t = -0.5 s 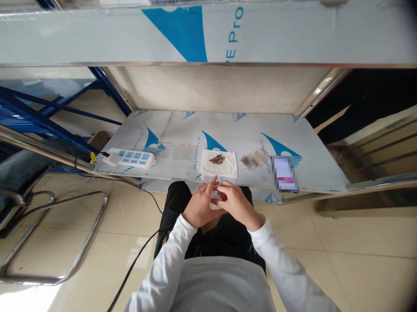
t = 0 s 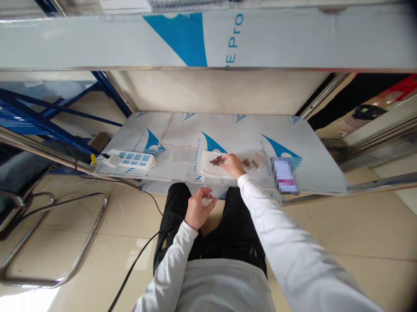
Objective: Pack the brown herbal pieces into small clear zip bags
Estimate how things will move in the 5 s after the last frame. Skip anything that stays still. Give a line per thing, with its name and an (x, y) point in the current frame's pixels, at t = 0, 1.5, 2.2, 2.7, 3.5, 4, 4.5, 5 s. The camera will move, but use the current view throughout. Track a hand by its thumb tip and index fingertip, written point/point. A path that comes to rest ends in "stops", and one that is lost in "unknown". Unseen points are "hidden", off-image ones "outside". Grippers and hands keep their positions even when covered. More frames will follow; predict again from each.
small clear zip bag: (207, 200) (211, 178) (208, 177) (210, 178) (211, 178) (202, 179) (205, 177) (202, 177)
left hand: (215, 198)/(212, 192) (216, 178)/(215, 170) (215, 175)/(213, 169) (215, 177)/(213, 170) (216, 178)/(217, 171) (209, 177)/(206, 171) stops
right hand: (222, 164)/(221, 160) (212, 176)/(207, 175) (224, 167)/(223, 166) (217, 168)/(215, 167) (214, 177)/(211, 178) (213, 166)/(214, 164) stops

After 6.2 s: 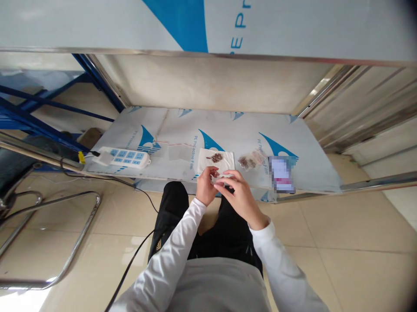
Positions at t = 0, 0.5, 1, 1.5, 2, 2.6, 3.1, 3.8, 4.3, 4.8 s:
small clear zip bag: (216, 180) (219, 192) (222, 189) (219, 192) (221, 200) (226, 193) (228, 190) (231, 185) (261, 167) (257, 156)
left hand: (220, 182)/(218, 171) (217, 187)/(216, 181) (218, 183)/(216, 183) (215, 188)/(214, 186) (218, 191)/(216, 193) (221, 180)/(217, 185) (229, 170)/(224, 177) (223, 170)/(225, 178) (223, 181)/(222, 186) (198, 176)/(199, 179)
right hand: (216, 185)/(214, 182) (228, 186)/(224, 187) (235, 183)/(232, 182) (219, 190)/(218, 189) (222, 192)/(218, 194) (234, 180)/(228, 181) (226, 174)/(225, 175) (232, 166)/(230, 170) (257, 165)/(256, 165) (255, 156)/(263, 149)

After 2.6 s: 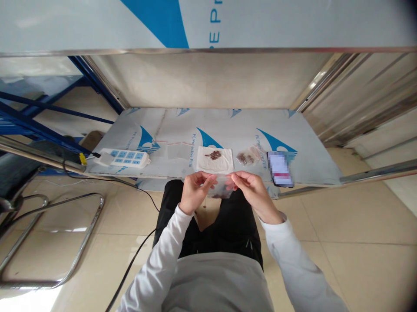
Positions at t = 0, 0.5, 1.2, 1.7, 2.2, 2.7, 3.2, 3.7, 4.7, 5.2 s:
small clear zip bag: (222, 185) (222, 182) (226, 178) (257, 161) (255, 151) (253, 155) stops
small clear zip bag: (181, 151) (181, 151) (181, 151) (181, 151) (181, 151) (181, 151) (180, 153) (198, 178) (207, 184) (212, 184)
left hand: (218, 175)/(215, 180) (225, 165)/(221, 171) (219, 165)/(223, 173) (221, 176)/(220, 182) (197, 173)/(198, 175) (174, 159)/(168, 155) (182, 155)/(175, 154) (197, 169)/(192, 171) (212, 185)/(211, 188) (213, 186)/(209, 196)
right hand: (231, 175)/(225, 176) (222, 169)/(221, 169) (228, 161)/(227, 165) (255, 160)/(254, 160) (253, 151)/(261, 145) (249, 163)/(248, 155) (215, 196)/(210, 189) (211, 168)/(208, 165) (209, 190)/(209, 186) (218, 187)/(216, 186)

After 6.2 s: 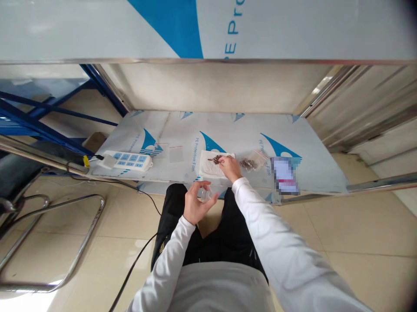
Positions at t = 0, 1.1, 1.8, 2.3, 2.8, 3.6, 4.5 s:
small clear zip bag: (204, 194) (205, 183) (210, 178) (208, 179) (203, 183) (206, 181) (201, 182)
left hand: (216, 193)/(210, 185) (213, 182)/(207, 172) (218, 179)/(213, 167) (218, 177)/(212, 167) (213, 182)/(205, 173) (216, 181)/(211, 171) (212, 181)/(204, 171)
right hand: (221, 164)/(218, 162) (220, 159)/(217, 159) (212, 175)/(210, 173) (212, 174)/(207, 171) (238, 157)/(233, 156) (209, 185)/(205, 182) (218, 166)/(219, 166)

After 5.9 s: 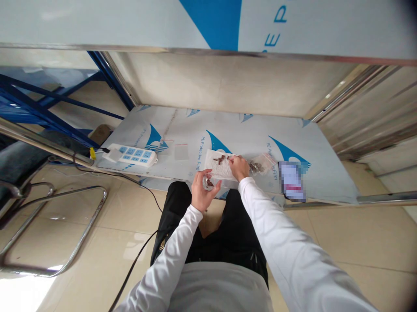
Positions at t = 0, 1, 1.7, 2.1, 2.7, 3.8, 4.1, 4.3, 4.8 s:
small clear zip bag: (208, 182) (215, 185) (225, 195) (225, 196) (225, 195) (228, 193) (227, 194) (224, 194) (231, 195)
left hand: (219, 182)/(212, 172) (223, 186)/(219, 173) (221, 187)/(223, 187) (223, 191)/(223, 189) (224, 190)/(223, 192) (223, 188)/(225, 192) (223, 188)/(225, 190) (222, 189)/(225, 191) (222, 189)/(224, 193)
right hand: (230, 160)/(229, 160) (220, 191)/(218, 190) (231, 193)/(232, 184) (227, 192)/(225, 189) (228, 191)/(226, 193) (234, 192)/(232, 185) (223, 194)/(223, 186) (224, 190)/(224, 190) (239, 190)/(238, 194)

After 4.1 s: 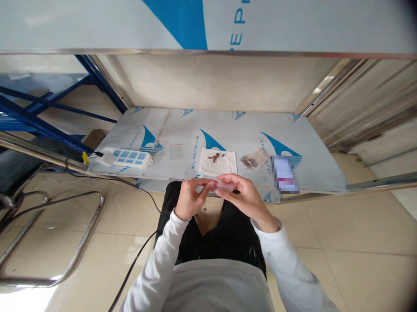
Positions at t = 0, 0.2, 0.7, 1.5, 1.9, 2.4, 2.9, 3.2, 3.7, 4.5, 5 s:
small clear zip bag: (219, 188) (216, 189) (222, 190) (222, 190) (220, 190) (225, 188) (252, 161) (257, 160) stops
small clear zip bag: (176, 152) (176, 152) (176, 152) (176, 152) (176, 152) (176, 152) (176, 152) (176, 152) (170, 151) (215, 192) (214, 199)
left hand: (215, 183)/(218, 185) (215, 184)/(218, 187) (215, 185)/(217, 188) (220, 186)/(218, 183) (220, 186)/(221, 187) (220, 183)/(220, 185) (206, 168)/(207, 167) (187, 164)/(185, 162) (178, 154)/(172, 155) (212, 186)/(212, 187) (218, 195)/(215, 200)
right hand: (215, 189)/(216, 181) (217, 186)/(217, 186) (231, 185)/(231, 189) (224, 187)/(222, 187) (224, 189)/(220, 189) (233, 186)/(229, 187) (258, 154)/(259, 152) (263, 153)/(269, 146) (245, 177)/(246, 169) (221, 195)/(212, 188) (215, 200)/(214, 204)

